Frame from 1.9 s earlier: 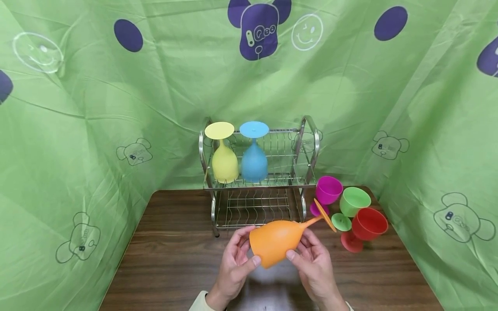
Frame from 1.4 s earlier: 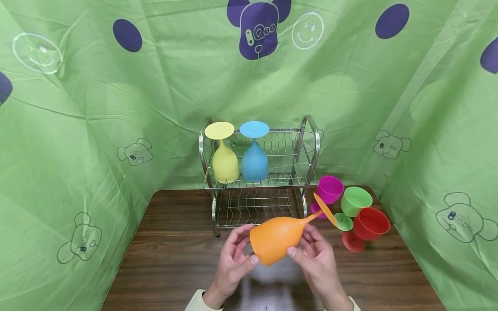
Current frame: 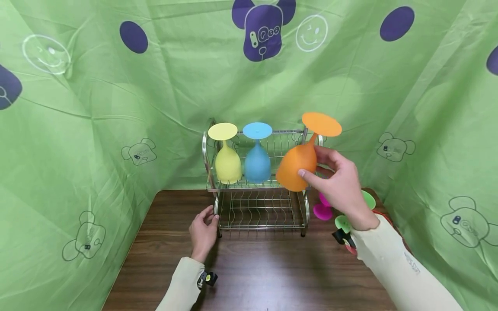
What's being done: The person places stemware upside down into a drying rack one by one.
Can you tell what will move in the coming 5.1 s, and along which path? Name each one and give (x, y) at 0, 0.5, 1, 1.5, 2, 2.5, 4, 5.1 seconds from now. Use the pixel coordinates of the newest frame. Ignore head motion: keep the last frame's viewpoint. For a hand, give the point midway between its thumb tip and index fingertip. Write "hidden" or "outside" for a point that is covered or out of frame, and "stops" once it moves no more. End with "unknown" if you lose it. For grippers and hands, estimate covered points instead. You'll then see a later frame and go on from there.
orange plastic goblet: (300, 162) (294, 150) (289, 152) (288, 156) stops
red plastic goblet: (386, 222) (386, 222) (386, 222) (386, 222) (386, 222) (386, 222) (386, 222) (379, 236)
left hand: (212, 212) (214, 211) (214, 212) (214, 212) (215, 213) (215, 213) (215, 213) (220, 246)
right hand: (305, 159) (296, 146) (291, 149) (290, 154) (290, 155) (296, 154) (385, 220) (379, 230)

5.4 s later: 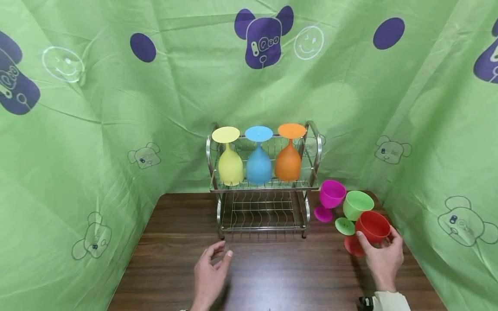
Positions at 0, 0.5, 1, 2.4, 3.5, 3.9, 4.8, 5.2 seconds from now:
red plastic goblet: (370, 231) (369, 232) (336, 230) (290, 265) (277, 242) (277, 241) (279, 249) (277, 244)
left hand: (227, 249) (229, 250) (242, 248) (278, 261) (255, 247) (256, 248) (257, 253) (248, 246)
right hand: (375, 231) (373, 231) (340, 232) (279, 269) (295, 247) (295, 243) (288, 249) (284, 246)

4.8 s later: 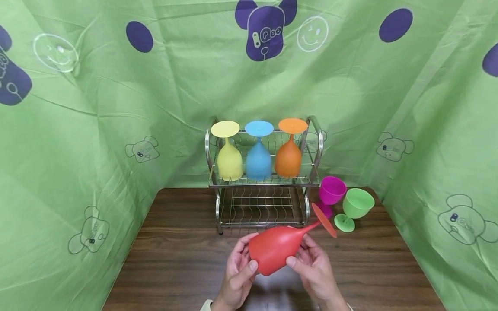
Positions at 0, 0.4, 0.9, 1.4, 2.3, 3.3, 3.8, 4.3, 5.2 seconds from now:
red plastic goblet: (279, 247) (277, 242) (265, 229) (256, 219) (246, 207) (238, 208) stops
left hand: (256, 250) (247, 243) (222, 224) (213, 214) (216, 209) stops
right hand: (287, 246) (284, 243) (269, 229) (258, 219) (248, 208) (236, 208) (235, 208) (243, 208) (334, 207)

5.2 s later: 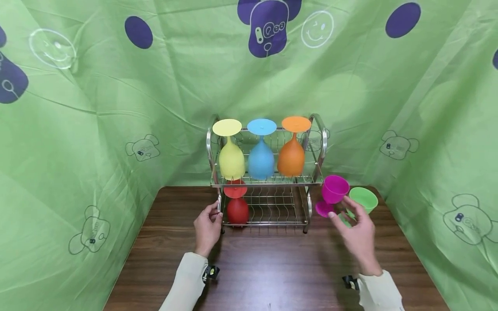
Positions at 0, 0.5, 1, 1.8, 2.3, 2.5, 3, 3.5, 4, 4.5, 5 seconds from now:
green plastic goblet: (361, 202) (361, 202) (359, 204) (362, 206) (349, 211) (333, 213) (294, 229) (278, 247) (279, 250) (277, 239) (274, 233)
left hand: (218, 209) (218, 209) (218, 209) (218, 210) (218, 213) (224, 216) (253, 231) (268, 243) (270, 245) (262, 239) (258, 238)
right hand: (338, 207) (373, 205) (367, 205) (367, 207) (354, 211) (337, 214) (294, 231) (273, 249) (273, 251) (281, 242) (295, 238)

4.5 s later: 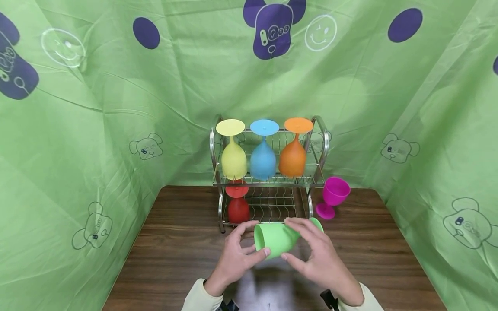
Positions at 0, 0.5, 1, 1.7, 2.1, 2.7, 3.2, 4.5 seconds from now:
green plastic goblet: (279, 238) (276, 232) (284, 238) (279, 232) (278, 223) (276, 210) (271, 206) (266, 206)
left hand: (263, 238) (259, 237) (262, 241) (255, 234) (233, 221) (216, 214) (218, 210) (219, 208)
right hand: (282, 241) (296, 238) (292, 240) (287, 234) (284, 225) (280, 210) (274, 206) (266, 207)

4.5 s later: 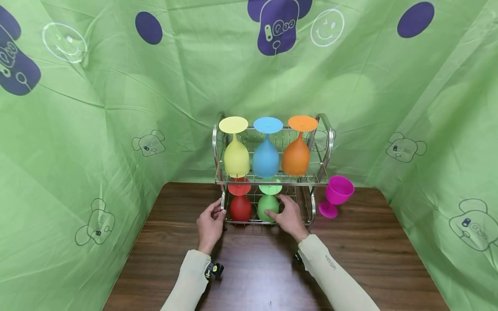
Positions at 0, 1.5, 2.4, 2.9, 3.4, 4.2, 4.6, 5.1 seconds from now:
magenta plastic goblet: (338, 193) (338, 193) (340, 194) (344, 201) (325, 212) (286, 247) (281, 253) (280, 250)
left hand: (221, 206) (222, 205) (222, 206) (221, 207) (226, 213) (268, 246) stops
right hand: (269, 205) (350, 192) (346, 193) (352, 199) (332, 211) (281, 251) (270, 257) (276, 255)

